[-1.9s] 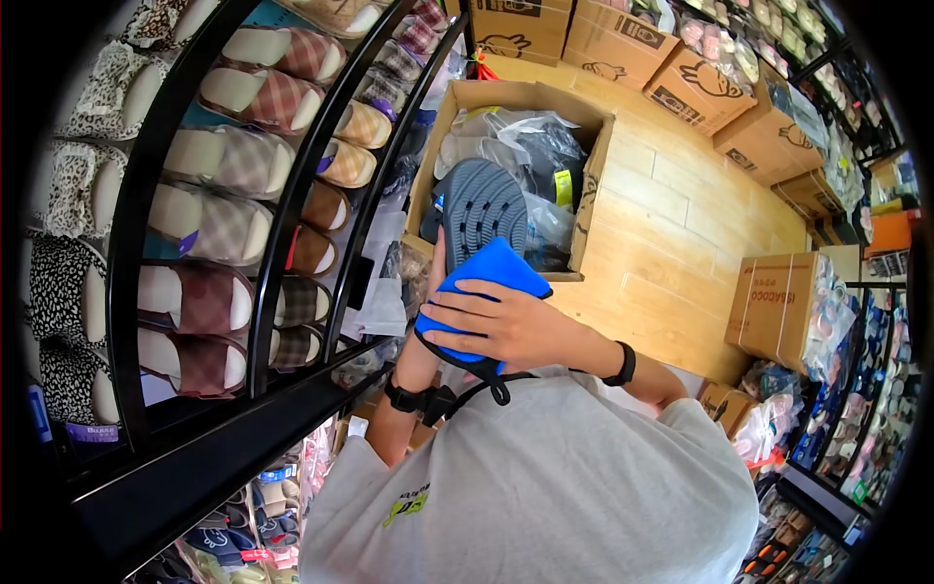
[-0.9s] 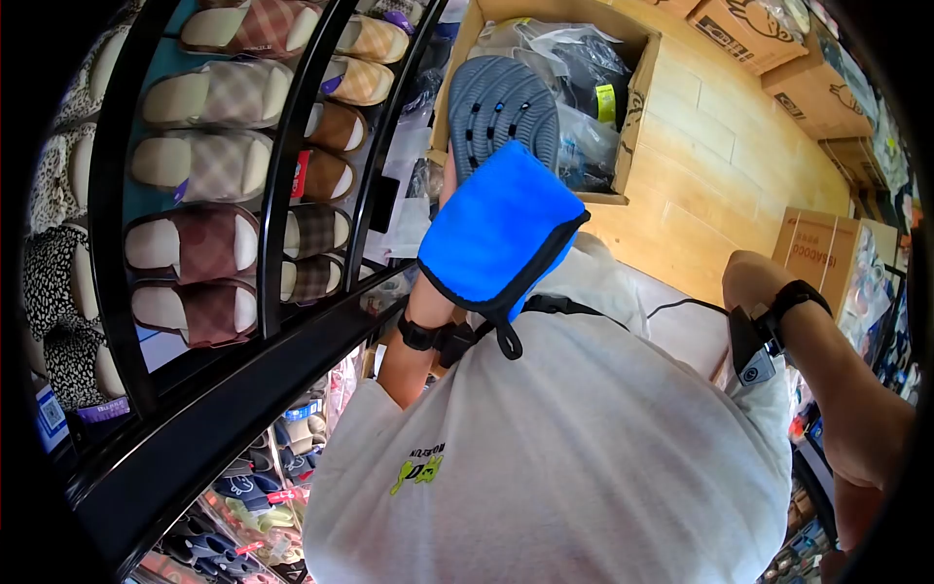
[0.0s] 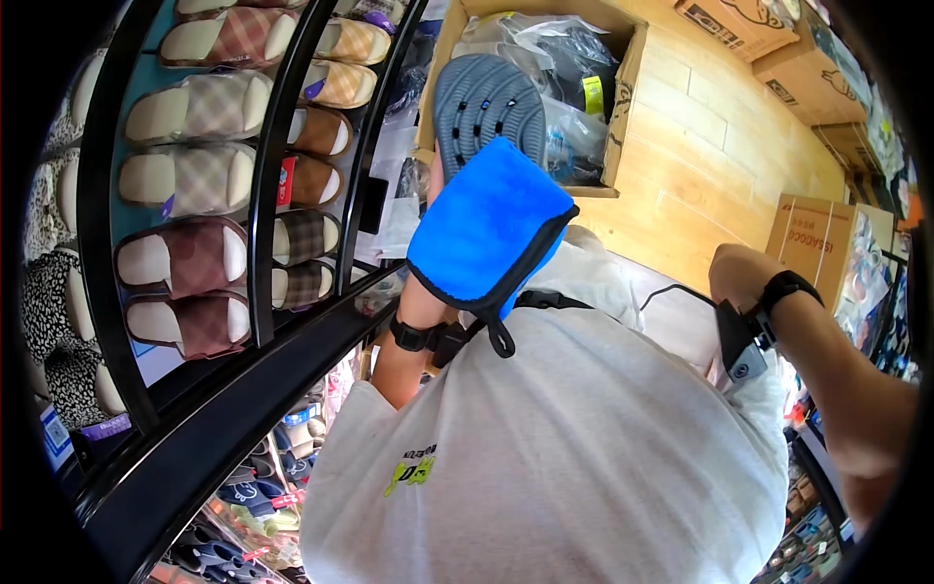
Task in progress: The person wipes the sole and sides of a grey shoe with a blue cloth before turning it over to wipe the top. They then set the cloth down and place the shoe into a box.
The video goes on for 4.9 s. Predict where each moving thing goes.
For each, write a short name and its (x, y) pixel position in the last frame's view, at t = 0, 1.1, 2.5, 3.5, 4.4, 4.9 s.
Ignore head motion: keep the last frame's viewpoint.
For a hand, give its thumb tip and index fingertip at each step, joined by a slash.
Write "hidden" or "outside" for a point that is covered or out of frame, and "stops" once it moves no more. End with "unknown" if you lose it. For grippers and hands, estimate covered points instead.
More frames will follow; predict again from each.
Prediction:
grey slide shoe: (486, 164) (485, 166) (483, 180) (491, 188) (478, 199) (484, 205)
blue cloth with black trim: (490, 231) (502, 176) (528, 159) (564, 149) (525, 150) (537, 148)
left hand: (438, 160)/(519, 162) (426, 137)/(492, 139) (426, 149)/(492, 143) (438, 157)/(503, 149) (429, 168)/(494, 163) (444, 172)/(502, 174)

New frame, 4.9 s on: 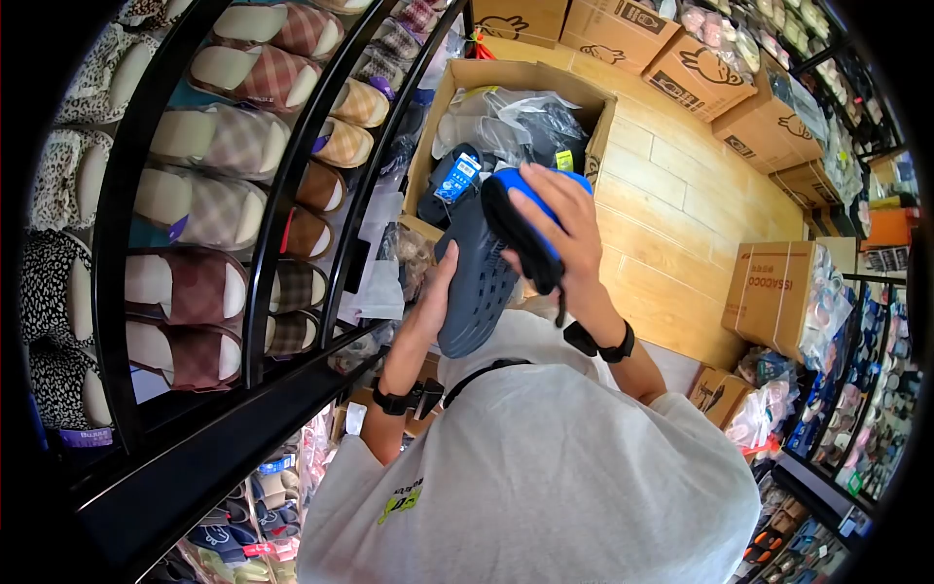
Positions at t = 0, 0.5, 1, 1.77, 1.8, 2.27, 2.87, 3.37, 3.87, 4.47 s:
grey slide shoe: (476, 267) (479, 256) (483, 259) (496, 254) (496, 257) (503, 256) (500, 244) (497, 249) (494, 255) (514, 229)
blue cloth with black trim: (533, 219) (532, 221) (542, 223) (508, 282) (515, 270) (516, 272) (527, 245) (553, 225) (568, 213) (540, 275)
right hand: (501, 247)/(509, 189) (497, 254)/(497, 201) (524, 245)/(517, 195) (501, 302)/(464, 297) (505, 294)/(469, 289) (508, 287)/(474, 279) (515, 271)/(488, 257) (520, 267)/(525, 224) (534, 258)/(555, 202) (505, 303)/(499, 293)

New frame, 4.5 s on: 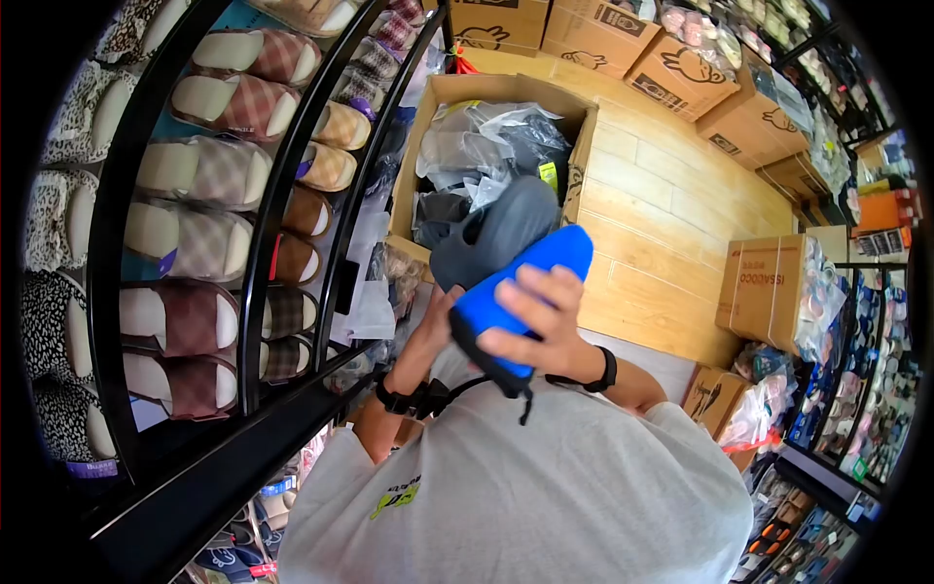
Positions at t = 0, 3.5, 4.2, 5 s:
grey slide shoe: (496, 251) (411, 267) (409, 270) (415, 255)
blue cloth with black trim: (520, 302) (395, 334) (430, 309) (412, 329)
left hand: (444, 294)/(475, 250) (349, 257)/(417, 259) (352, 259)/(423, 244) (363, 239)/(407, 230)
right hand: (487, 330)/(479, 323) (380, 352)/(346, 340) (407, 324)/(391, 297) (405, 348)/(371, 335)

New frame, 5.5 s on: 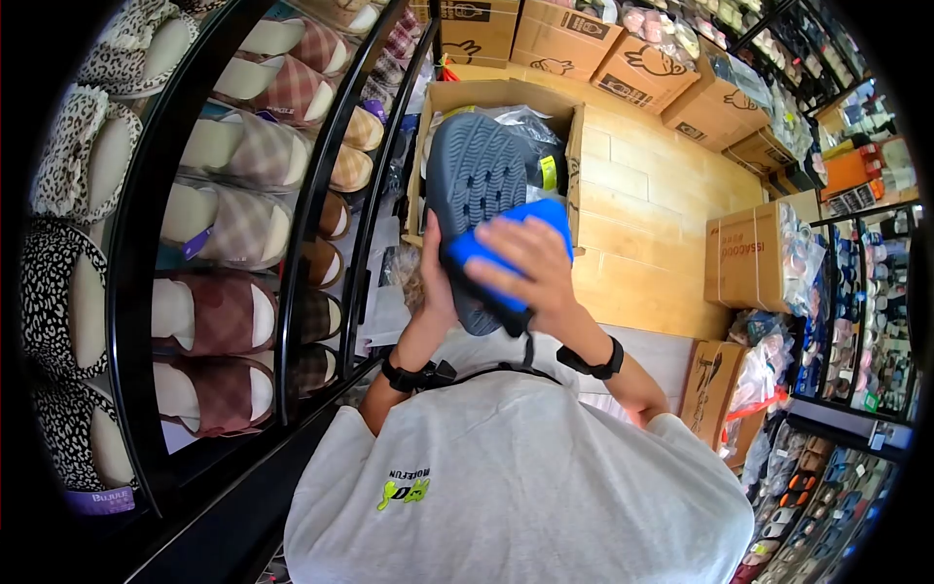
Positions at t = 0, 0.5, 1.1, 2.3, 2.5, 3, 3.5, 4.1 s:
grey slide shoe: (477, 219) (468, 225) (467, 215) (435, 217) (439, 218) (431, 228) (437, 234) (439, 252)
blue cloth with black trim: (508, 260) (512, 261) (514, 273) (506, 275) (489, 316) (488, 314) (507, 306) (501, 320)
left hand: (423, 209)/(476, 195) (408, 220)/(460, 199) (410, 214)/(449, 182) (373, 219)/(409, 182) (374, 218)/(406, 184) (367, 219)/(415, 182) (372, 222)/(434, 187) (384, 219)/(467, 202)
right hand: (491, 286)/(471, 260) (496, 284)/(471, 263) (489, 305)/(472, 273) (487, 308)/(474, 270) (481, 340)/(449, 332) (484, 342)/(446, 335) (501, 335)/(466, 319) (488, 351)/(458, 331)

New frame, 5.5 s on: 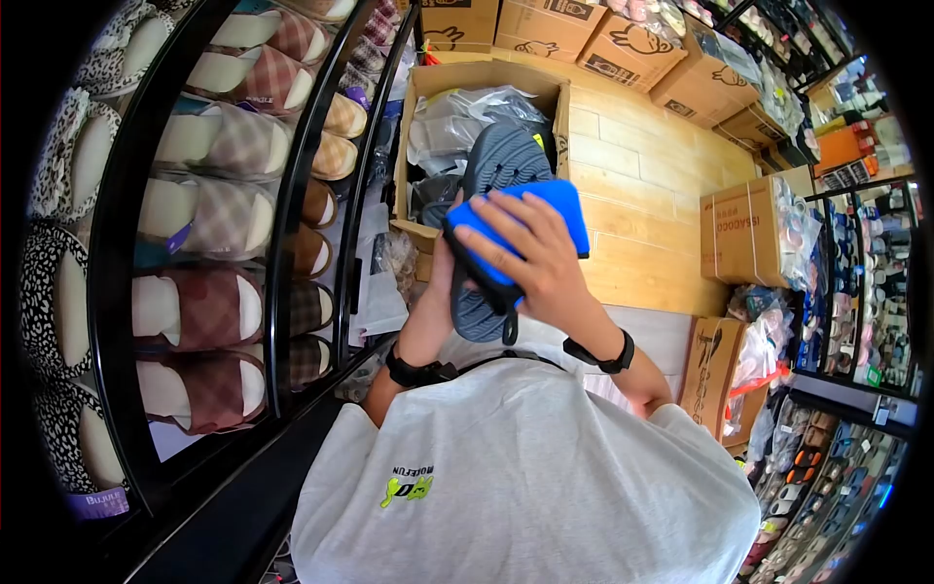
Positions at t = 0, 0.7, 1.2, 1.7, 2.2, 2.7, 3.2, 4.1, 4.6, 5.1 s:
grey slide shoe: (496, 226) (448, 217) (434, 220) (445, 222) (450, 226) (468, 228) (468, 234) (464, 230) (507, 237) (525, 225)
blue cloth with black trim: (515, 237) (463, 220) (451, 222) (461, 224) (464, 232) (486, 236) (492, 247) (491, 252) (550, 228) (578, 223)
left hand: (451, 201)/(490, 198) (407, 182)/(481, 180) (398, 197)/(470, 194) (406, 205)/(475, 202) (398, 206)/(457, 191) (419, 192)/(470, 191) (421, 200)/(461, 186) (421, 204)/(472, 201) (450, 253)/(469, 286) (366, 281)/(350, 290)
right hand: (500, 273)/(462, 226) (860, 478)/(844, 470) unknown

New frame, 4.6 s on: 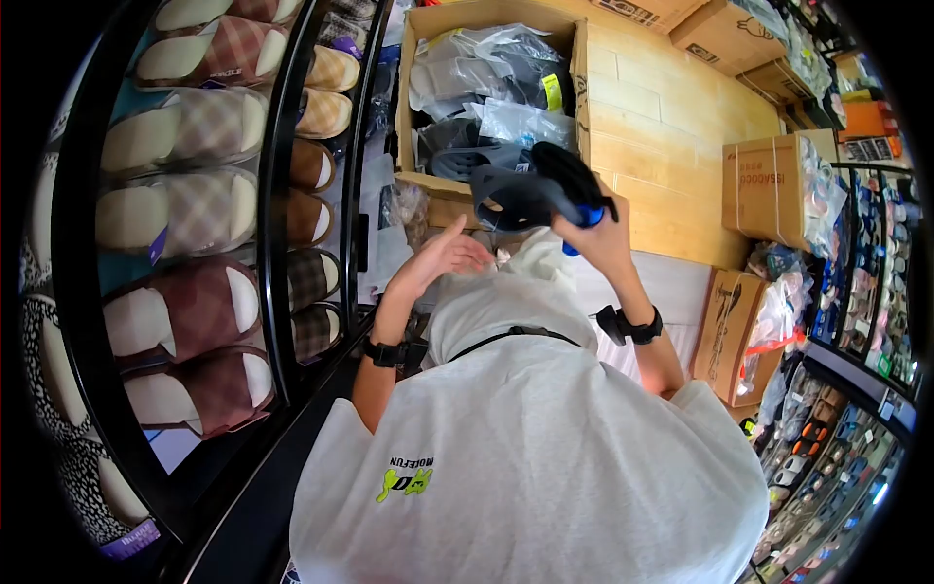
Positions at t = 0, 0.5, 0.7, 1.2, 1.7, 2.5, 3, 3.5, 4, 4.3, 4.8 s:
grey slide shoe: (522, 197) (543, 180) (541, 183) (539, 184) (533, 157) (503, 153) (525, 132) (577, 134) (586, 143) (601, 167) (598, 161)
blue cloth with black trim: (572, 187) (603, 179) (600, 185) (592, 185) (582, 160) (531, 220) (544, 215) (616, 180) (660, 158) (723, 111) (726, 107)
left hand: (459, 212)/(482, 245) (373, 237)/(357, 247) (377, 235)/(358, 245) (375, 232)/(356, 243) (470, 207)/(476, 215) (444, 134)/(513, 142) (459, 116)/(528, 122) (503, 117)/(569, 133) (539, 134)/(554, 138) (570, 129)/(585, 134) (583, 128)/(585, 124)
right hand: (554, 213)/(563, 166) (574, 187)/(587, 183) (572, 193)/(584, 188) (568, 194)/(578, 187) (562, 184)/(574, 143) (532, 246)/(489, 228) (539, 247)/(497, 230) (606, 208)/(577, 185) (642, 194)/(624, 172) (701, 132)/(700, 92) (693, 128)/(711, 86)

